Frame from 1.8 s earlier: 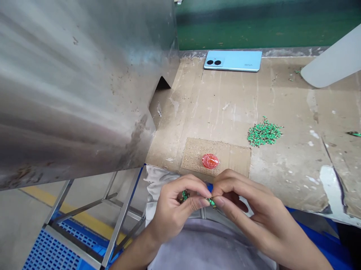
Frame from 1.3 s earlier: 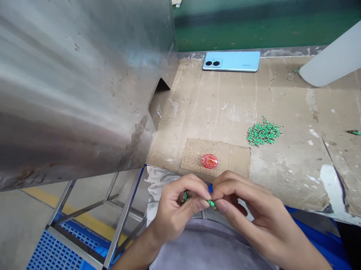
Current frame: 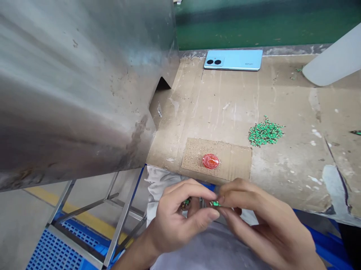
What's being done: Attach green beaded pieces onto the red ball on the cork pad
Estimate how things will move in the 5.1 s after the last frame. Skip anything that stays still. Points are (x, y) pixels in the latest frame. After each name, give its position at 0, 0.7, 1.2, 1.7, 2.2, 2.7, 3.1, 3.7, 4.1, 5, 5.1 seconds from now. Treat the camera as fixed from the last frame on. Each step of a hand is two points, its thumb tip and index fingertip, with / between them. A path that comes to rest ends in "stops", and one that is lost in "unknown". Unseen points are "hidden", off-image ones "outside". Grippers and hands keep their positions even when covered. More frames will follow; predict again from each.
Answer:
green and gold beaded piece: (215, 203) (213, 205) (213, 203) (212, 202) (237, 194) hidden hidden hidden hidden hidden hidden
handful of green beaded pieces: (186, 203) (184, 207) (184, 205) (187, 202) (192, 199) (182, 175) hidden hidden hidden (179, 174) (177, 171)
small green beaded pin: hidden hidden hidden hidden hidden hidden hidden hidden (216, 188) (220, 162) (219, 162)
left hand: (222, 214)/(218, 201) (208, 205)/(215, 210) (212, 207)/(215, 207) (207, 202)/(210, 209) (218, 195)/(222, 188) (184, 176)/(180, 162) (191, 178)/(188, 171) (222, 188)/(231, 189) (210, 189)/(216, 199) (188, 182)/(190, 170) (185, 175)/(184, 163)
right hand: (222, 207)/(218, 210) (223, 209)/(215, 216) (225, 206)/(215, 212) (230, 210)/(214, 212) (249, 197)/(244, 201) (286, 146)/(286, 146) (263, 144)/(258, 146) (237, 191)/(226, 188) (223, 190)/(216, 194) (223, 166)/(224, 171) (222, 166)/(221, 171)

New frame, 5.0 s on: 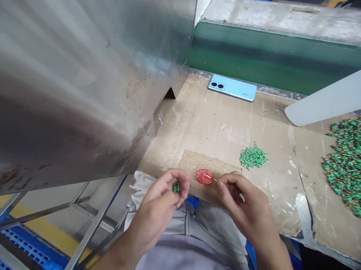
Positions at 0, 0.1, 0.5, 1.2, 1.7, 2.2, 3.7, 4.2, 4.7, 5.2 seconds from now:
handful of green beaded pieces: (177, 187) (174, 185) (171, 185) hidden hidden hidden (175, 204) (175, 212) stops
small green beaded pin: (215, 180) (213, 180) (213, 181) (214, 180) (215, 180) (216, 181) (208, 205) (206, 219) stops
green and gold beaded piece: hidden hidden (176, 180) (177, 178) (180, 180) (179, 177) (195, 207) (203, 220) stops
left hand: (184, 197)/(189, 185) (182, 189)/(184, 177) (183, 183)/(180, 171) (183, 179)/(180, 172) (187, 181)/(188, 174) (185, 179)/(185, 173) (204, 210)/(197, 206) (216, 235)/(206, 220) (220, 241)/(205, 226) (216, 236)/(202, 223)
right hand: (217, 183)/(218, 189) (216, 184)/(215, 188) (214, 184)/(213, 188) (216, 183)/(215, 188) (217, 183)/(215, 188) (219, 184)/(217, 189) (210, 206)/(207, 216) (206, 215)/(209, 228) (208, 219)/(210, 231) (209, 219)/(209, 231)

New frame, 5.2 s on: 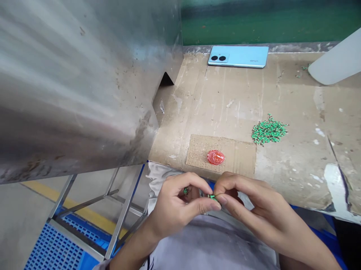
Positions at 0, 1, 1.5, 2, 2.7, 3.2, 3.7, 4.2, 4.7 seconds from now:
handful of green beaded pieces: (186, 191) hidden hidden hidden hidden (190, 198) (187, 199) (194, 202) (187, 175)
small green beaded pin: (213, 197) (217, 202) (215, 208) (218, 202) (215, 201) (213, 199) (217, 200) (223, 200) hidden
green and gold beaded piece: (212, 197) (217, 204) (215, 208) (217, 203) (214, 201) (213, 199) (215, 200) (221, 200) hidden
left hand: (226, 209)/(212, 200) (231, 214)/(217, 206) (225, 218)/(212, 211) (230, 213)/(222, 202) (211, 204)/(217, 207) (214, 202)/(212, 204) (216, 202)/(215, 201) (219, 202)/(224, 205) (192, 174)/(189, 161)
right hand: (217, 195)/(219, 206) (220, 198)/(222, 209) (218, 211)/(218, 217) (225, 207)/(219, 209) (227, 204)/(218, 208) (224, 204)/(214, 206) (231, 209)/(216, 213) (231, 207)/(222, 213) (354, 138)/(356, 135)

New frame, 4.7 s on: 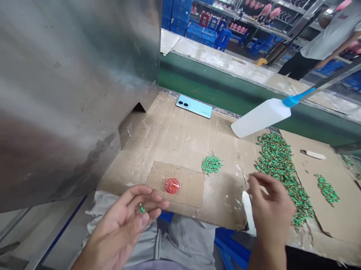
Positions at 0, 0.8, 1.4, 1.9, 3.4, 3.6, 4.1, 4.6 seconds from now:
left hand: (147, 208)/(147, 192) (162, 219)/(160, 226) (162, 215)/(164, 224) (170, 222)/(168, 248) (164, 211)/(156, 236) (163, 210)/(156, 237) (150, 209)/(158, 199) (148, 211)/(153, 211)
right hand: (251, 175)/(253, 173) (223, 162)/(222, 163) (227, 162)/(227, 167) (177, 224)/(176, 235) (180, 191)/(179, 197) (180, 191)/(178, 196) (184, 192)/(182, 197) (181, 191)/(179, 197)

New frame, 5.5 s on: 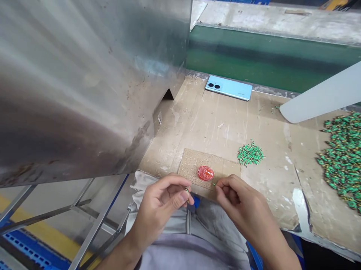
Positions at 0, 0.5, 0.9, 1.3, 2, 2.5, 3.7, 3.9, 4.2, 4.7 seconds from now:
small green beaded pin: (214, 184) (214, 183) (218, 185) (212, 208) (205, 204) (206, 211) (211, 220) stops
green and gold beaded piece: (187, 190) (189, 190) (191, 195) (201, 207) (203, 207) (206, 212) (212, 222) (213, 225) (213, 226) (212, 222)
left hand: (189, 191)/(191, 188) (192, 192)/(193, 190) (197, 197)/(198, 194) (208, 211)/(206, 205) (205, 210)/(205, 206) (208, 214)/(210, 210) (214, 223)/(215, 222) (216, 226)/(215, 223) (217, 228)/(217, 225) (207, 214)/(214, 223)
right hand: (217, 186)/(218, 194) (215, 185)/(218, 193) (220, 188)/(221, 197) (215, 208)/(219, 222) (208, 204)/(210, 214) (208, 206)/(210, 219) (212, 215)/(212, 225) (210, 216)/(211, 226) (215, 222)/(216, 231) (212, 226)/(211, 227)

